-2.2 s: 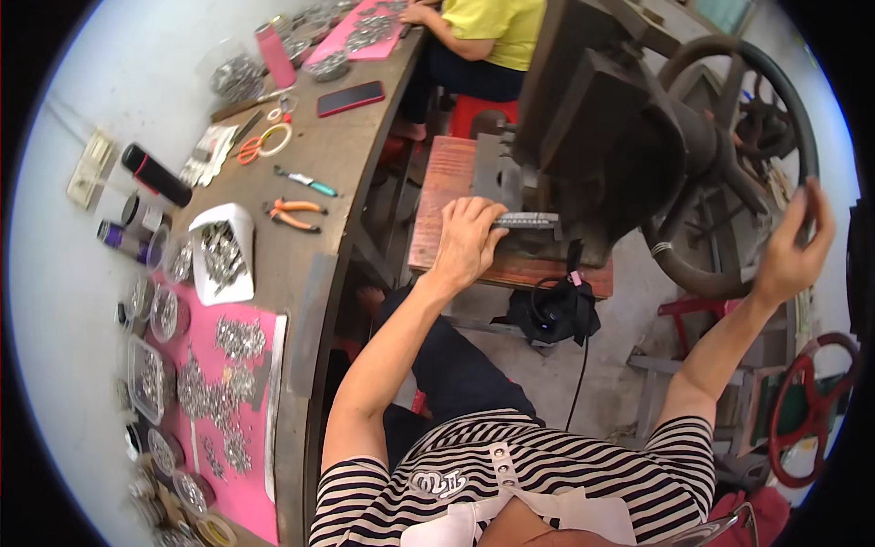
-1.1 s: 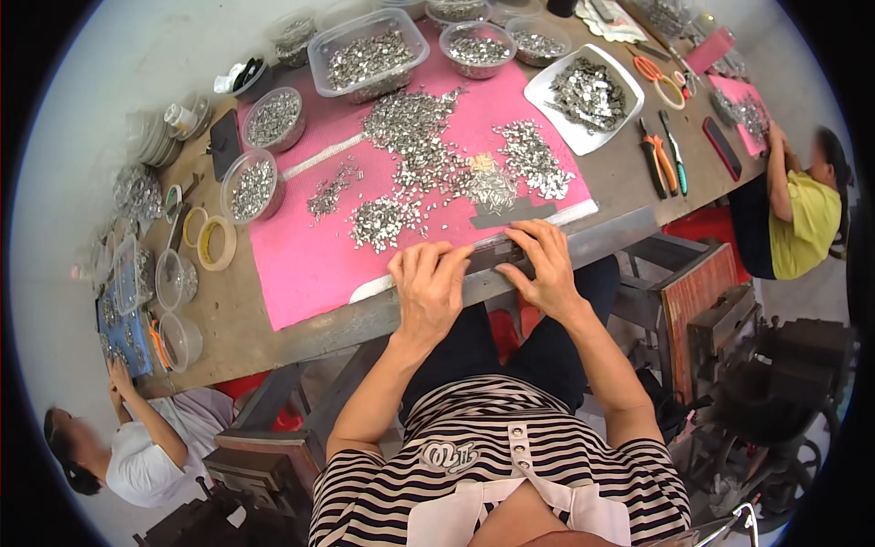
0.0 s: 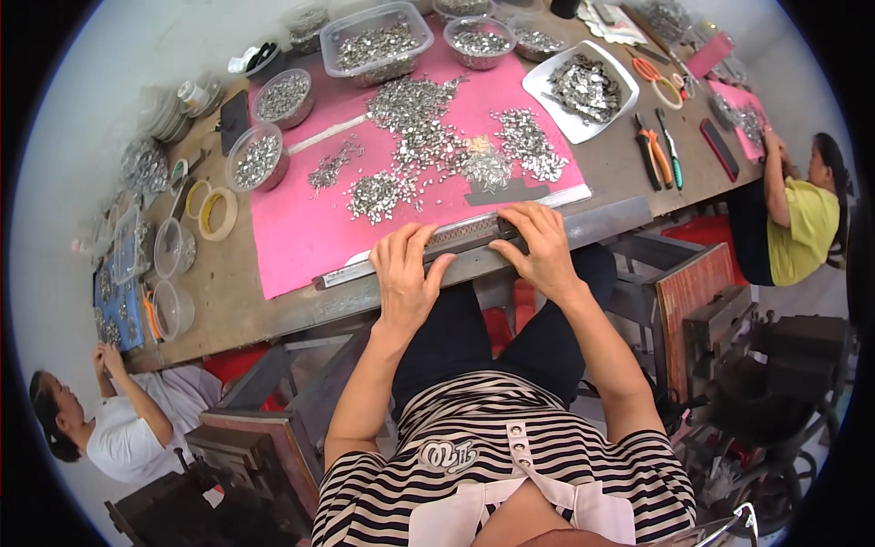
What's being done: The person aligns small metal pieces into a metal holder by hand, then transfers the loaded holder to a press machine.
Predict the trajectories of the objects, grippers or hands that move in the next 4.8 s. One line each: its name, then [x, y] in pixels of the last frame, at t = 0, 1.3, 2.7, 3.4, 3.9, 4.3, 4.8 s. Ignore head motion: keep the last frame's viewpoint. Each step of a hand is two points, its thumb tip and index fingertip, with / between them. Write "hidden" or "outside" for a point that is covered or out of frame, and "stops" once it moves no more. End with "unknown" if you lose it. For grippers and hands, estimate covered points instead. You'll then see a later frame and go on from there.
long hinged metal holder: [444, 242] [461, 229] [457, 226] [483, 225] stops
left hand: [448, 256]/[432, 225] [449, 256]/[429, 229] [450, 258]/[432, 231] [511, 177]/[509, 150] [511, 187]/[515, 171] [503, 165]/[504, 157] [511, 166]/[510, 160]
right hand: [498, 240]/[505, 211] [545, 180]/[539, 175] [498, 225]/[499, 217] [526, 180]/[520, 164] [541, 190]/[538, 181] [535, 186]/[532, 179] [521, 183]/[529, 181]

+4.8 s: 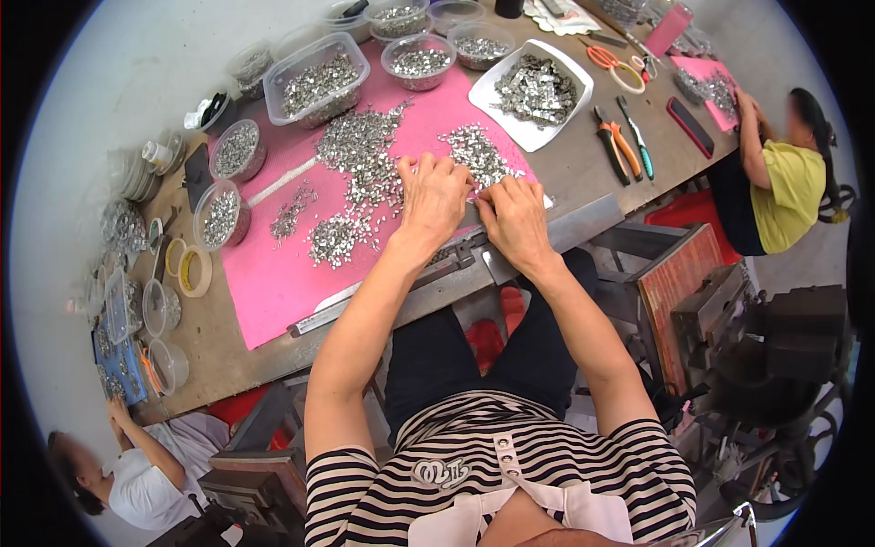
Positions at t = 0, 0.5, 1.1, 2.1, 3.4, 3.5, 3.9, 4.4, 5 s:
long hinged metal holder: [432, 267] [432, 267] [432, 267] [432, 267] [419, 269] [420, 268] [378, 289] [392, 286] [354, 305]
left hand: [467, 186]/[465, 181] [416, 229]/[413, 228] [405, 241]/[403, 237] [440, 262]/[435, 258] [432, 256]/[420, 245] [432, 254]/[415, 242] [368, 277]/[333, 254] [431, 274]/[402, 237] [324, 269]/[319, 266]
right hand: [480, 203]/[487, 199] [477, 228]/[482, 222] [459, 260]/[455, 254] [484, 189]/[487, 185] [466, 243]/[466, 233] [461, 248]/[461, 236] [460, 247]/[462, 235] [467, 240]/[467, 232] [382, 245]/[381, 239]

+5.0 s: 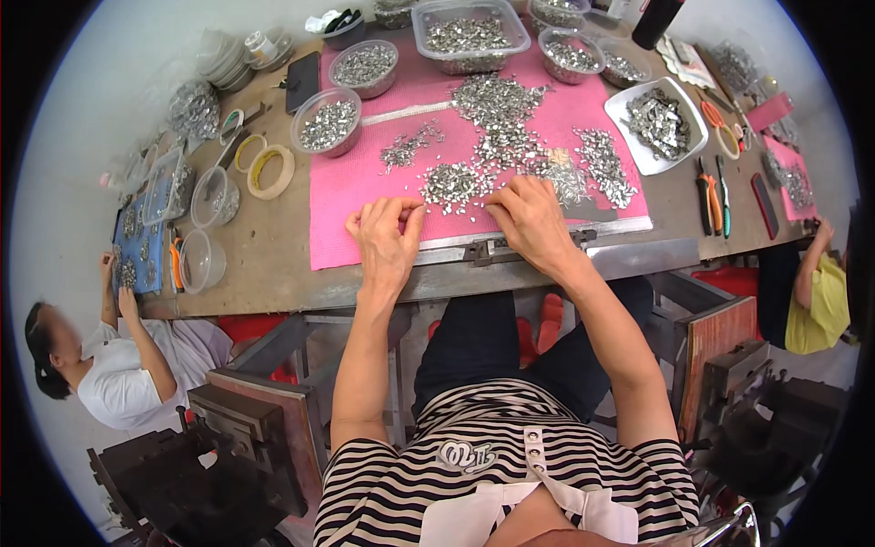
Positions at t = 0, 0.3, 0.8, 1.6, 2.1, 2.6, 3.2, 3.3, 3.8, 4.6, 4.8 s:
left hand: [421, 212]/[417, 208] [430, 212]/[420, 210] [424, 211]/[418, 209] [496, 244]/[495, 236] [498, 248]/[500, 240] [457, 219]/[452, 213] [471, 221]/[471, 217] [473, 223]/[473, 219] [503, 247]/[504, 240] [468, 207]/[466, 203] [473, 206]/[466, 202]
right hand: [492, 208]/[493, 202] [481, 207]/[485, 200] [505, 242]/[512, 236] [503, 199]/[505, 195] [515, 200]/[515, 195] [510, 207]/[512, 204] [525, 217]/[522, 210] [524, 217]/[522, 210] [519, 217]/[522, 214] [520, 239]/[520, 233] [502, 208]/[500, 202]

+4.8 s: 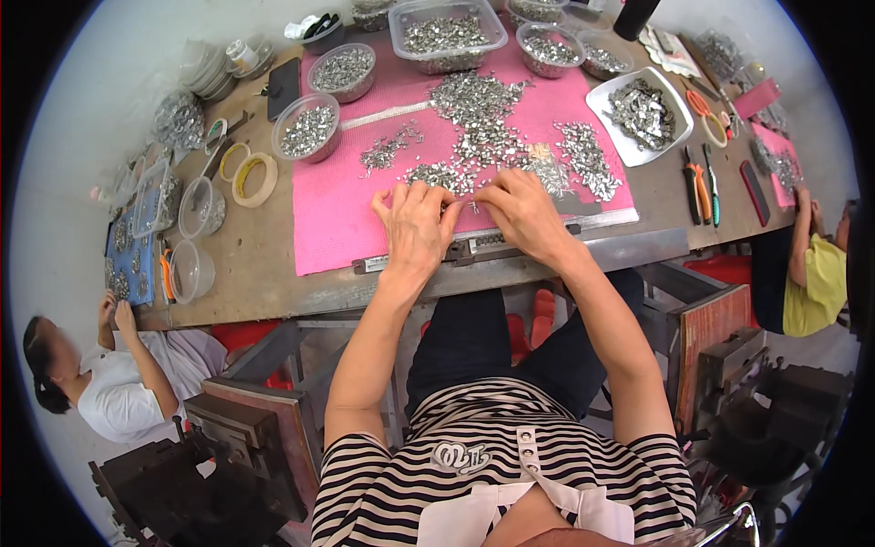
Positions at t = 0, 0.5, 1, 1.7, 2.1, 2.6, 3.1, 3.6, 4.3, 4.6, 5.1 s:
left hand: [455, 205]/[449, 201] [447, 207]/[444, 202] [464, 221]/[461, 215] [456, 222]/[455, 216] [438, 213]/[435, 208] [445, 213]/[443, 208] [449, 216]/[448, 213] [500, 242]/[501, 234] [465, 209]/[463, 200] [466, 207]/[460, 199] [455, 206]/[447, 201]

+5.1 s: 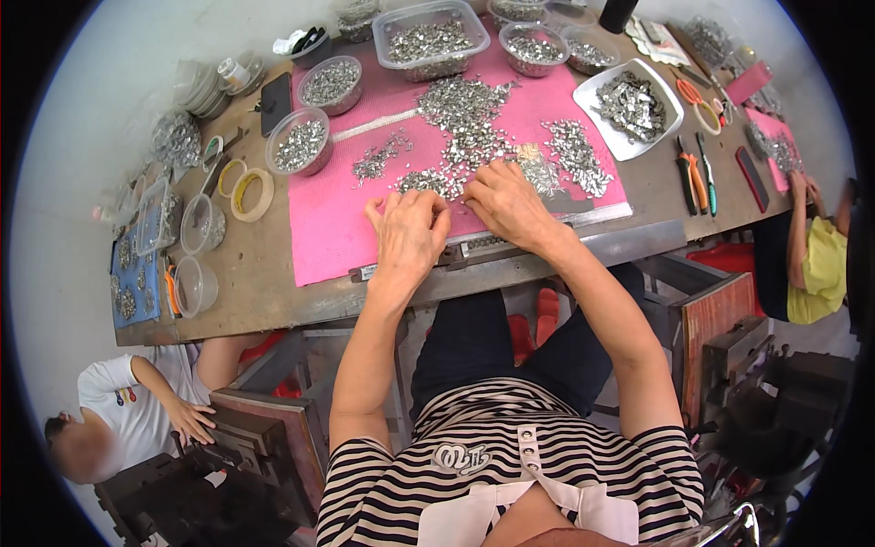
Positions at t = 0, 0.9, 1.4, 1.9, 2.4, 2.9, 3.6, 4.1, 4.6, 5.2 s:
long hinged metal holder: [473, 246] [473, 246] [511, 239] [481, 245] [478, 246] [479, 246] [519, 239] [495, 242] [484, 257] [485, 241]
left hand: [447, 211]/[439, 207] [459, 206]/[456, 203] [503, 243]/[504, 235] [451, 205]/[450, 199] [448, 200]/[444, 196] [442, 211]/[440, 206] [509, 242]/[505, 235] [467, 242]/[462, 225] [452, 281]/[438, 269] [455, 262]/[445, 238]
right hand: [472, 201]/[471, 197] [511, 241]/[514, 237] [532, 229]/[531, 219] [534, 228]/[532, 221] [534, 227]/[532, 220] [535, 227]/[532, 220] [534, 227]/[532, 219] [537, 233]/[538, 220] [534, 263]/[546, 245] [540, 239]/[541, 219]

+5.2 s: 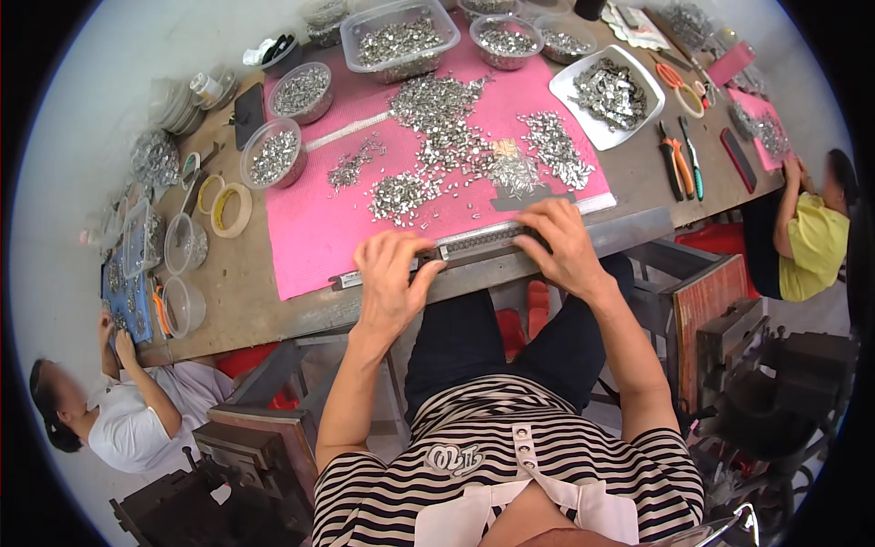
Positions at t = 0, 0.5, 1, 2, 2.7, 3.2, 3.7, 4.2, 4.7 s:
left hand: [437, 265]/[424, 241] [441, 253]/[429, 217] [452, 213]/[425, 172] [456, 219]/[452, 211] [459, 213]/[457, 203] [445, 251]/[442, 244] [444, 249]/[445, 235] [452, 247]/[448, 242] [453, 239]/[447, 233]
right hand: [521, 236]/[522, 215] [495, 202]/[487, 186] [463, 192]/[452, 162] [479, 211]/[474, 202] [475, 213]/[479, 206] [470, 240]/[474, 234] [465, 217]/[464, 210] [471, 232]/[475, 225] [478, 202]/[478, 198]

